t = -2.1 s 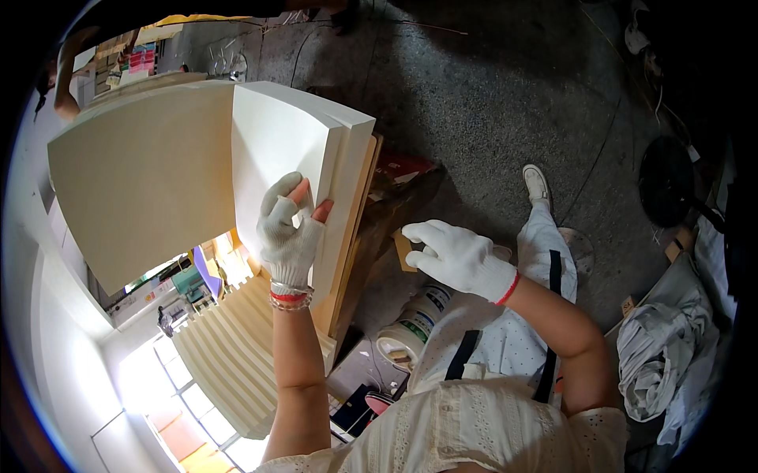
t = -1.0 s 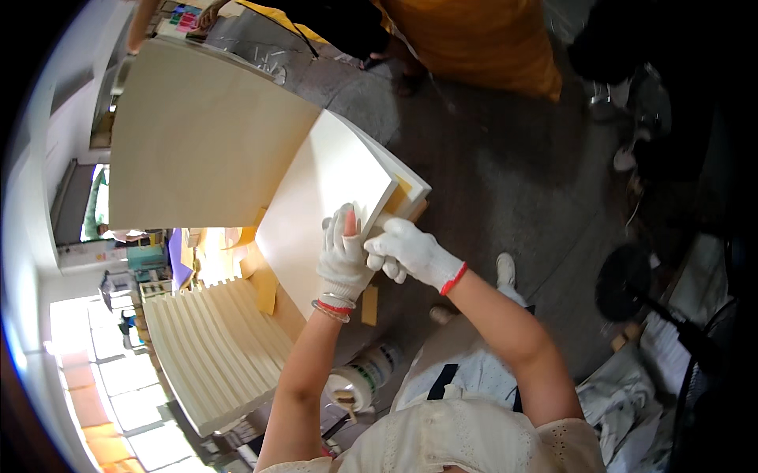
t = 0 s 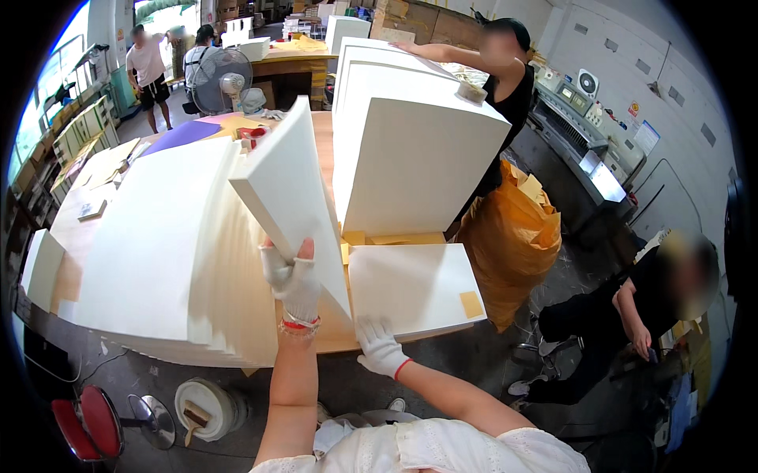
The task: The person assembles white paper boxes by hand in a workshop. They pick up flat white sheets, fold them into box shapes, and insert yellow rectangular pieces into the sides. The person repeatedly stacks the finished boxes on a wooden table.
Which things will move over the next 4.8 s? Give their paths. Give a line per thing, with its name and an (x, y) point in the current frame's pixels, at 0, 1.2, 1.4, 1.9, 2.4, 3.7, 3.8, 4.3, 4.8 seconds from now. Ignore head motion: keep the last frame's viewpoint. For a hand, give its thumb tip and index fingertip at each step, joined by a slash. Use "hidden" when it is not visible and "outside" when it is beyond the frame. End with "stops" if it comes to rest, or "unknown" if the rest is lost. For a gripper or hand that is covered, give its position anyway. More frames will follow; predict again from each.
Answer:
bundle of white paper sheets: (296, 195) (131, 251) (135, 252) (129, 256) (148, 241) hidden hidden hidden hidden
bundle of white paper sheets: (412, 287) (412, 287) (412, 287) (412, 287) (412, 287) (417, 266) (417, 265) (415, 267) (429, 268)
small yellow paper slip: (471, 304) (471, 304) (471, 304) (471, 304) (471, 304) (476, 298) (475, 298) (474, 301) (486, 311)
left hand: (306, 238)/(282, 222) (79, 305)/(69, 281) (104, 313)/(95, 289) (92, 315)/(92, 295) (90, 317)/(79, 298) (441, 315)/(449, 303) (441, 316)/(449, 303) (440, 320)/(450, 304) (455, 317)/(477, 300)
right hand: (361, 358)/(359, 324) (191, 256)/(201, 234) (205, 319)/(204, 261) (204, 330)/(196, 276) (226, 347)/(217, 294) (445, 364)/(449, 353) (446, 361)/(450, 348) (445, 351)/(446, 339) (447, 363)/(448, 353)

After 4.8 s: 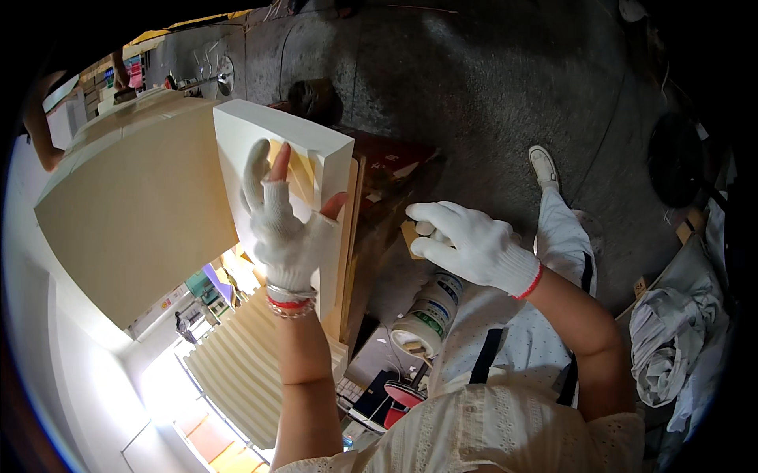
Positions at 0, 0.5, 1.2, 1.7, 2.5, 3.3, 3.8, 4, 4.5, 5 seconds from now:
bundle of white paper sheets: (255, 177) (254, 161) (252, 150) (249, 153) (244, 156) (243, 157) (239, 155) (238, 153) (237, 154) (246, 185)
small yellow paper slip: (298, 171) (316, 158) (309, 136) (307, 138) hidden hidden hidden hidden hidden hidden
left hand: (328, 192)/(288, 146) (324, 181)/(316, 150) (323, 182)/(315, 149) (323, 183)/(317, 148) (319, 183)/(317, 154) (320, 182)/(314, 153) (323, 185)/(314, 152) (323, 186)/(312, 153) (323, 192)/(291, 136) (309, 249)/(277, 227)
right hand: (421, 246)/(416, 210) (432, 230)/(429, 193) (434, 219)/(428, 180) (430, 220)/(427, 183) (413, 226)/(408, 188) (336, 170)/(343, 111) (332, 174)/(337, 118) (348, 169)/(349, 112) (341, 254)/(330, 208) (320, 287)/(324, 282)

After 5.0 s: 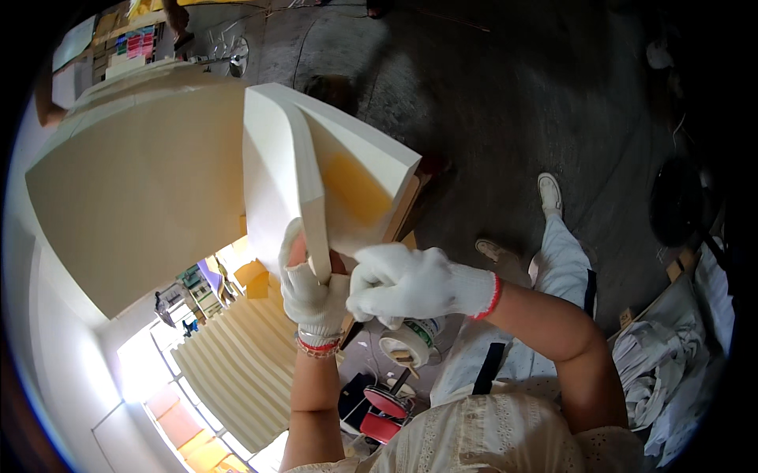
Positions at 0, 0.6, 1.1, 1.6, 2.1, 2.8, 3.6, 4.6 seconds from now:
bundle of white paper sheets: (282, 183) (215, 324) (213, 335) (133, 361) (150, 408) (233, 396) (234, 399) hidden
bundle of white paper sheets: (361, 166) (361, 166) (361, 166) (361, 166) (361, 166) (361, 166) (361, 166) (312, 177)
left hand: (335, 257)/(307, 232) (239, 380)/(228, 373) (233, 380)/(229, 375) (202, 446)/(190, 444) outside (271, 426)/(262, 421) (274, 428)/(268, 424) (395, 208)/(366, 185)
right hand: (356, 304)/(357, 297) (343, 333)/(325, 312) (358, 315)/(332, 304) (243, 415)/(203, 398) (183, 447)/(167, 423) (247, 448)/(231, 433) (258, 445)/(244, 444) (460, 307)/(457, 281)

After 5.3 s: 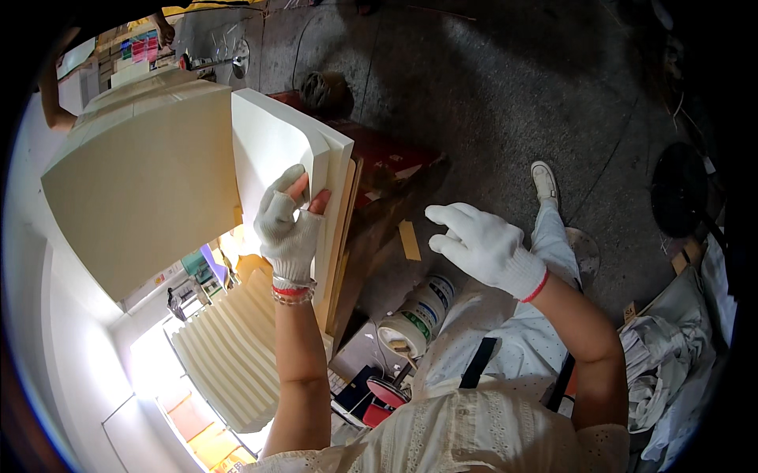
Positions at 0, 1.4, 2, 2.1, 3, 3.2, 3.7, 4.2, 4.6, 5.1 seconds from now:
bundle of white paper sheets: (272, 160) (266, 160) (207, 228) (205, 254) (159, 369) (121, 380) (179, 400) (224, 388) stops
left hand: (324, 194)/(307, 174) (306, 194)/(292, 179) (253, 272)/(228, 270) (244, 288)/(226, 287) (201, 426)/(195, 434) (173, 463)/(168, 470) (191, 447)/(184, 444) (265, 412)/(257, 409) (265, 414)/(259, 411) (265, 420)/(260, 415)
right hand: (439, 243)/(437, 212) (408, 257)/(401, 216) (315, 267)/(308, 255) (321, 277)/(314, 266) (255, 366)/(220, 331) (221, 376)/(184, 348) (196, 407)/(189, 395) (242, 423)/(220, 409) stops

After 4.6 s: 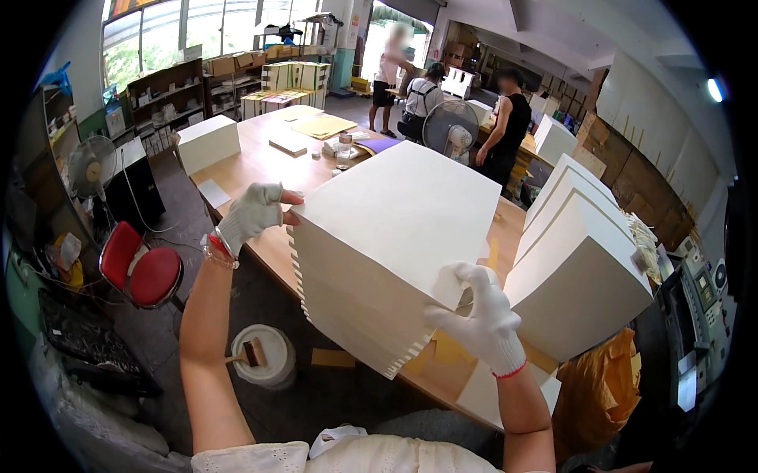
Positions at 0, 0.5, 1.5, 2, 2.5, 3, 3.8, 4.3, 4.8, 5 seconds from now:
bundle of white paper sheets: (400, 213) (402, 218) (402, 190) (402, 190) (402, 190) (402, 190) hidden hidden hidden hidden
bundle of white paper sheets: (483, 396) (483, 396) (506, 393) (531, 383) (562, 325) (672, 282) (398, 195) (399, 199) stops
left hand: (292, 217)/(298, 203) (287, 215)/(296, 204) (477, 410)/(484, 396) (519, 413)/(533, 397) (573, 376)/(567, 362) (659, 389)/(681, 367) (280, 205)/(289, 182) (285, 206)/(301, 181) (282, 204)/(298, 189) (281, 203)/(296, 189)
right hand: (430, 313)/(460, 270) (427, 317)/(456, 276) (531, 434)/(532, 438) (549, 410)/(549, 404) (499, 415)/(542, 394) (551, 373)/(579, 347) (451, 243)/(459, 244) (427, 300)/(451, 276) stops

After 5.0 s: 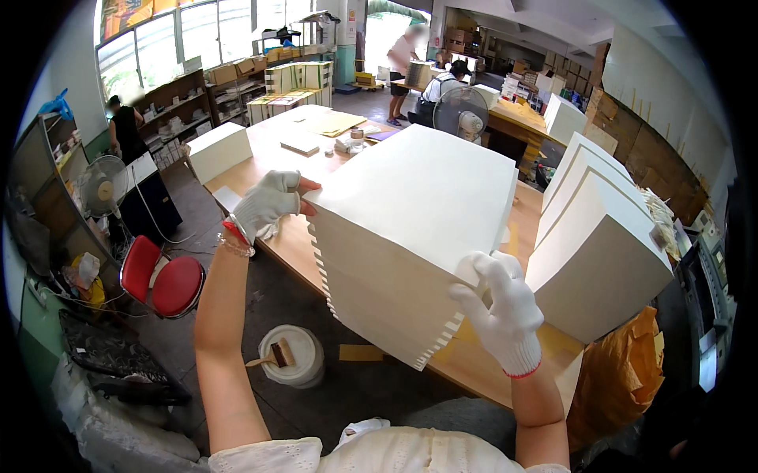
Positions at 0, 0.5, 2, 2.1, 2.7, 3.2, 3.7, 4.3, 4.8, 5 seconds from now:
bundle of white paper sheets: (417, 195) (429, 194) (422, 203) (428, 199) (335, 152) (278, 134) (269, 120) stops
staggered stack of white paper bundles: (381, 281) (381, 281) (407, 274) (422, 272) (358, 225) (281, 186) (293, 185) stops
pile of yellow paper strips: (489, 307) (489, 307) (489, 307) (489, 307) (489, 307) (489, 307) (489, 307) (472, 235) (473, 232) (482, 229)
left hand: (301, 204)/(315, 188) (301, 214)/(307, 187) (335, 327)/(350, 328) (338, 325)/(353, 325) (289, 286)/(301, 283) (248, 248)/(251, 246) (313, 309)/(300, 292) (434, 257)/(423, 234) (455, 257)/(457, 235) (451, 236)/(451, 216)
right hand: (454, 290)/(475, 259) (457, 296)/(468, 267) (474, 291)/(463, 289) (479, 293)/(468, 292) (428, 265)/(419, 266) (347, 223)/(340, 228) (448, 300)/(471, 295) (477, 267)/(492, 263) (440, 293)/(447, 280) (453, 250)/(457, 246)

